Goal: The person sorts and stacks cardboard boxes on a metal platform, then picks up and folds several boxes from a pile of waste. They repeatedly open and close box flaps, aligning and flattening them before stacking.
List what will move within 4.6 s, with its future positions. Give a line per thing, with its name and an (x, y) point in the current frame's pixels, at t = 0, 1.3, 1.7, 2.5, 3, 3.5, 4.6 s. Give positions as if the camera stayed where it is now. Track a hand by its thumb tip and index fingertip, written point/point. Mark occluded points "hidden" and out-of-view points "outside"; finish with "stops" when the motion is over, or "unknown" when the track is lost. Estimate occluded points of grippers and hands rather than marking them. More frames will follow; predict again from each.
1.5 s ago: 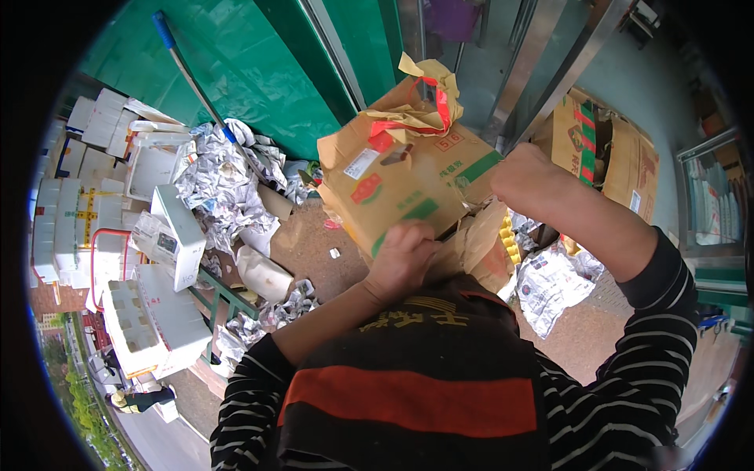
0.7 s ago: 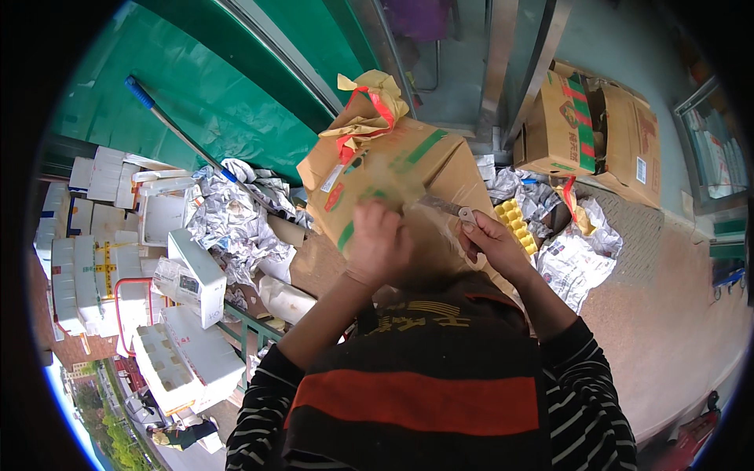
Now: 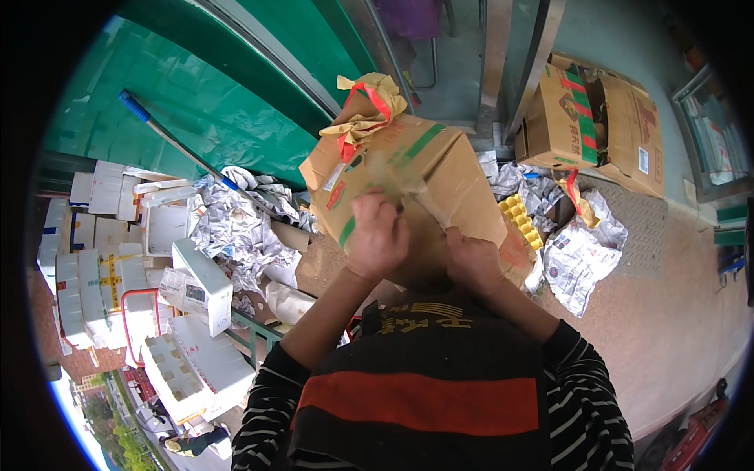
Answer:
brown cardboard box with green print and torn red tape: (406, 194) (414, 197) (410, 213) (415, 210) (406, 217) (406, 219) (408, 210)
small metal knife: (436, 214) (511, 164) (463, 230) (473, 251) (445, 237) (446, 243) (479, 227)
left hand: (401, 222)/(395, 217) (358, 205)/(349, 207) (373, 221)/(355, 218) (356, 189)/(348, 196) (340, 194)/(332, 199) (385, 232)/(379, 216) (364, 217)/(360, 204)
right hand: (447, 245)/(451, 241) (508, 186)/(502, 198) (475, 240)/(479, 244) (484, 264)/(484, 260) (457, 244)/(460, 243) (464, 255)/(463, 253) (484, 240)/(485, 245)

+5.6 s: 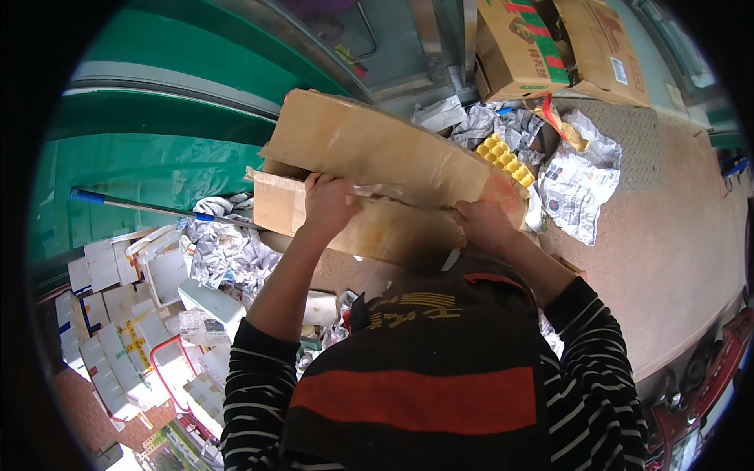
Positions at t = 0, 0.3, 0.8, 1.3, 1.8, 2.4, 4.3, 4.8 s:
brown cardboard box with green print and torn red tape: (377, 188) (378, 188) (377, 183) (377, 181) (376, 183) (366, 181) (365, 185) (335, 203)
small metal knife: (448, 208) (442, 192) (450, 209) (442, 192) (453, 202) (465, 211) hidden (422, 173)
left hand: (358, 212)/(352, 197) (357, 208)/(350, 196) (359, 204)/(348, 191) (357, 203)/(344, 192) (360, 201)/(348, 188) (343, 194)/(332, 185) (368, 240)/(361, 237) (368, 234)/(354, 230)
right hand: (452, 217)/(462, 218) (446, 202)/(451, 201) (458, 217)/(466, 216) (448, 197)/(455, 197) (455, 213)/(460, 215) (471, 232)/(479, 226) (404, 197)/(401, 198) (433, 169)/(444, 162)

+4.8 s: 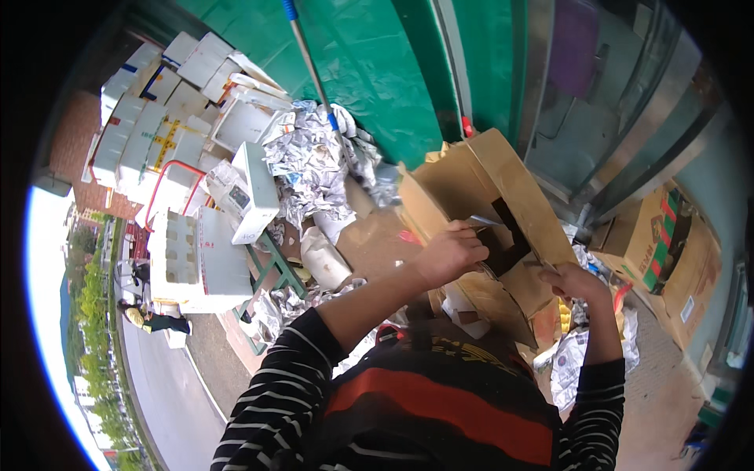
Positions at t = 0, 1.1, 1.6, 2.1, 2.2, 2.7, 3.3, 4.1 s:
brown cardboard box with green print and torn red tape: (483, 230) (471, 235) (485, 234) (473, 244) (481, 251) (466, 238) (503, 235) (534, 268)
left hand: (480, 272)/(478, 261) (491, 257)/(488, 244) (469, 290)/(459, 277) (432, 229)/(425, 203) (426, 227)/(430, 203) (406, 212)/(416, 179) (375, 199)/(411, 178) (512, 253)/(537, 245)
right hand: (550, 272)/(556, 273) (521, 369)/(516, 366) (488, 278)/(484, 270) (461, 298)/(463, 294) (456, 299)/(458, 294) (486, 299)/(485, 288) (582, 336)/(584, 329) (505, 301)/(516, 281)

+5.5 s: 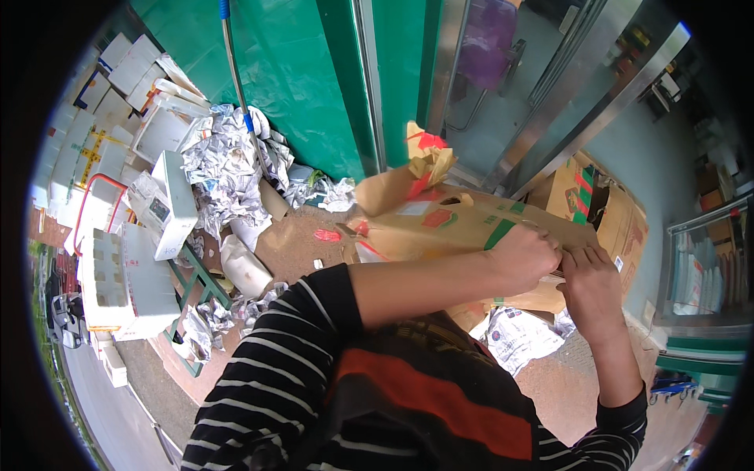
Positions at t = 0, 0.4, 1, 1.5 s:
brown cardboard box with green print and torn red tape: (465, 230) (501, 245) (478, 222) (466, 272)
left hand: (532, 265)/(538, 259) (422, 167)/(422, 152) (438, 173)/(439, 178) (465, 274)/(468, 266)
right hand: (573, 278)/(573, 261) (598, 294)/(602, 281) (610, 306)/(601, 277) (550, 341)/(552, 327)

